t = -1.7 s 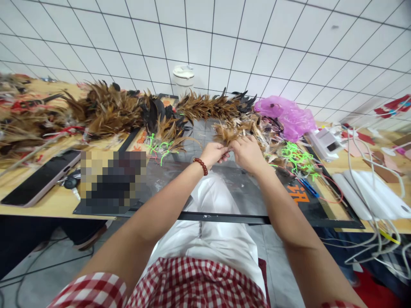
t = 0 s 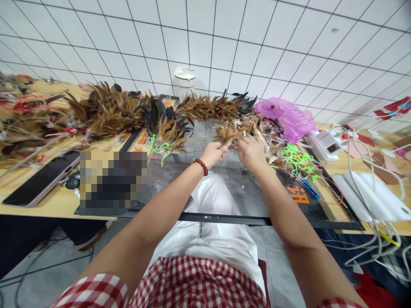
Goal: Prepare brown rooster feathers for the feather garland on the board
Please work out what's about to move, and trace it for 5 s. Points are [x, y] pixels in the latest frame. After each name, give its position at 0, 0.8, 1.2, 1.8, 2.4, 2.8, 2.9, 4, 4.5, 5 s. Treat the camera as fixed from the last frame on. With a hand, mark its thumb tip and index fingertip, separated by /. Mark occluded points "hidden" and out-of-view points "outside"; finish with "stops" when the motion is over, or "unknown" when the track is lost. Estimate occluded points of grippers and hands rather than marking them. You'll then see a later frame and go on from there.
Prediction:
small bunch of brown rooster feathers: [226, 137] [198, 126] [200, 125] [215, 129] [223, 131] [223, 132] [218, 131] [238, 144] [234, 152] [220, 151]
left hand: [227, 148]/[227, 152] [205, 132]/[207, 136] [207, 133]/[209, 137] [219, 137]/[220, 141] [225, 142]/[225, 147] [222, 145]/[221, 150] [220, 141]/[220, 145] [232, 132]/[231, 132] [231, 137]/[232, 143] [233, 136]/[229, 148]
right hand: [236, 147]/[235, 147] [237, 150]/[234, 148] [232, 143]/[225, 141] [226, 134]/[227, 135] [225, 136]/[228, 138] [225, 136]/[228, 137] [233, 131]/[234, 128] [235, 134]/[232, 143] [227, 142]/[228, 155] [234, 136]/[230, 129]

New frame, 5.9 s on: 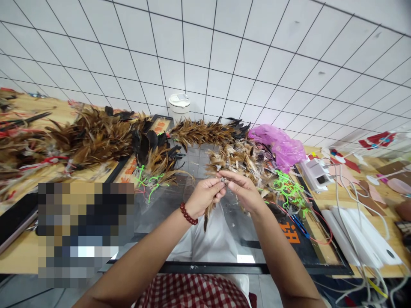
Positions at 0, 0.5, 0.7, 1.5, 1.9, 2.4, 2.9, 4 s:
small bunch of brown rooster feathers: [213, 200] [210, 202] [210, 203] [214, 199] [212, 198] [212, 198] [213, 201] [194, 186]
left hand: [228, 184]/[225, 190] [229, 185]/[226, 196] [230, 190]/[226, 200] [225, 181]/[224, 188] [222, 179]/[218, 189] [222, 180]/[220, 191] [226, 185]/[223, 194] [197, 165]/[197, 171]
right hand: [228, 185]/[221, 173] [226, 184]/[221, 176] [227, 190]/[221, 182] [229, 180]/[223, 168] [224, 183]/[220, 172] [225, 181]/[224, 183] [226, 185]/[219, 178] [218, 191]/[217, 186]

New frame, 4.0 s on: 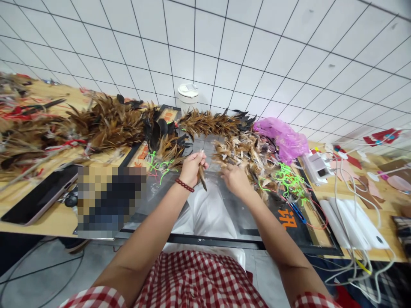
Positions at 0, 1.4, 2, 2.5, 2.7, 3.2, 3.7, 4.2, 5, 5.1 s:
small bunch of brown rooster feathers: [201, 172] [202, 176] [209, 181] [204, 179] [204, 179] [208, 182] [207, 182] [210, 183] stops
left hand: [204, 153]/[204, 158] [206, 157]/[207, 164] [219, 166]/[218, 173] [211, 160]/[210, 166] [210, 160]/[210, 166] [216, 164]/[216, 169] [216, 165]/[216, 169] [221, 171]/[223, 176] [224, 170]/[219, 179] [223, 169]/[220, 178]
right hand: [222, 178]/[222, 174] [233, 175]/[230, 174] [223, 168]/[221, 171] [226, 171]/[219, 171] [222, 174]/[217, 177] [223, 168]/[218, 168] [233, 173]/[229, 173] [230, 179]/[227, 180] [227, 170]/[225, 169] [227, 169]/[225, 169]

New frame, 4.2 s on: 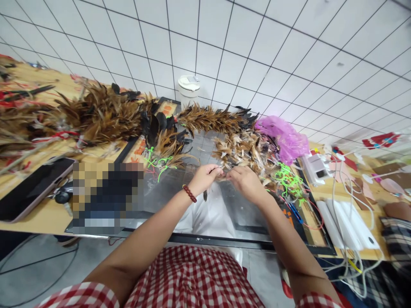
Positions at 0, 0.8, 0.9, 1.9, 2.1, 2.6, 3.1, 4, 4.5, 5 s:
small bunch of brown rooster feathers: [210, 181] [213, 181] [213, 181] [220, 180] [217, 181] [215, 176] [218, 176] [219, 177] [205, 172] [214, 180]
left hand: [222, 169]/[223, 175] [226, 169]/[220, 178] [225, 168]/[221, 177] [230, 174]/[231, 176] [226, 170]/[225, 178] [220, 167]/[222, 173] [220, 166]/[223, 172] [222, 165]/[218, 174] [215, 159]/[214, 165] [223, 166]/[221, 172]
right hand: [230, 178]/[228, 179] [229, 169]/[226, 168] [229, 169]/[226, 168] [232, 171]/[224, 171] [234, 167]/[227, 165] [232, 171]/[228, 171] [237, 167]/[234, 163] [229, 167]/[227, 168] [223, 180]/[223, 183] [222, 167]/[221, 170]

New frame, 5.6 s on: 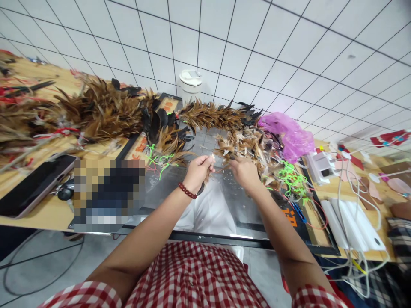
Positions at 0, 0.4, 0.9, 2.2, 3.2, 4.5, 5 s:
small bunch of brown rooster feathers: [207, 172] [220, 176] [223, 175] [213, 168] [212, 177] [233, 177] [218, 178]
left hand: [217, 156]/[214, 164] [228, 170]/[226, 178] [228, 170]/[227, 178] [215, 160]/[218, 166] [225, 163]/[220, 170] [240, 168]/[243, 170] [229, 169]/[226, 175]
right hand: [233, 166]/[230, 166] [232, 169]/[228, 165] [239, 161]/[239, 163] [240, 161]/[237, 160] [233, 159]/[229, 153] [239, 165]/[235, 168] [280, 162]/[275, 162]

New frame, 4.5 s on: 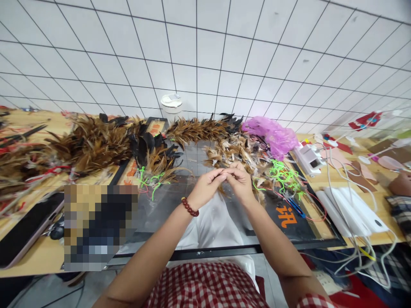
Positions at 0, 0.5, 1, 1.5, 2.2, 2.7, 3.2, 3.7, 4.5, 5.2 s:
small bunch of brown rooster feathers: [221, 185] [207, 189] [205, 190] [209, 189] [212, 197] [203, 194] [206, 218] [203, 191] [202, 189] [209, 193]
neon green elastic tie: hidden hidden [285, 165] [258, 163] [219, 179] [214, 183] [221, 195] [210, 180] [211, 178] [215, 183]
left hand: [226, 176]/[230, 177] [216, 179]/[215, 184] [210, 177]/[210, 182] [213, 176]/[214, 181] [220, 182]/[219, 187] [214, 181]/[212, 188] [221, 200]/[216, 206] [210, 179]/[211, 187] [210, 176]/[210, 180] [219, 188]/[218, 197]
right hand: [225, 173]/[222, 176] [264, 162]/[261, 163] [282, 168]/[282, 170] [257, 166]/[257, 167] [217, 178]/[218, 182] [221, 183]/[216, 184] [214, 188]/[213, 191] [215, 187]/[213, 188] [215, 182]/[213, 183] [218, 184]/[217, 184]

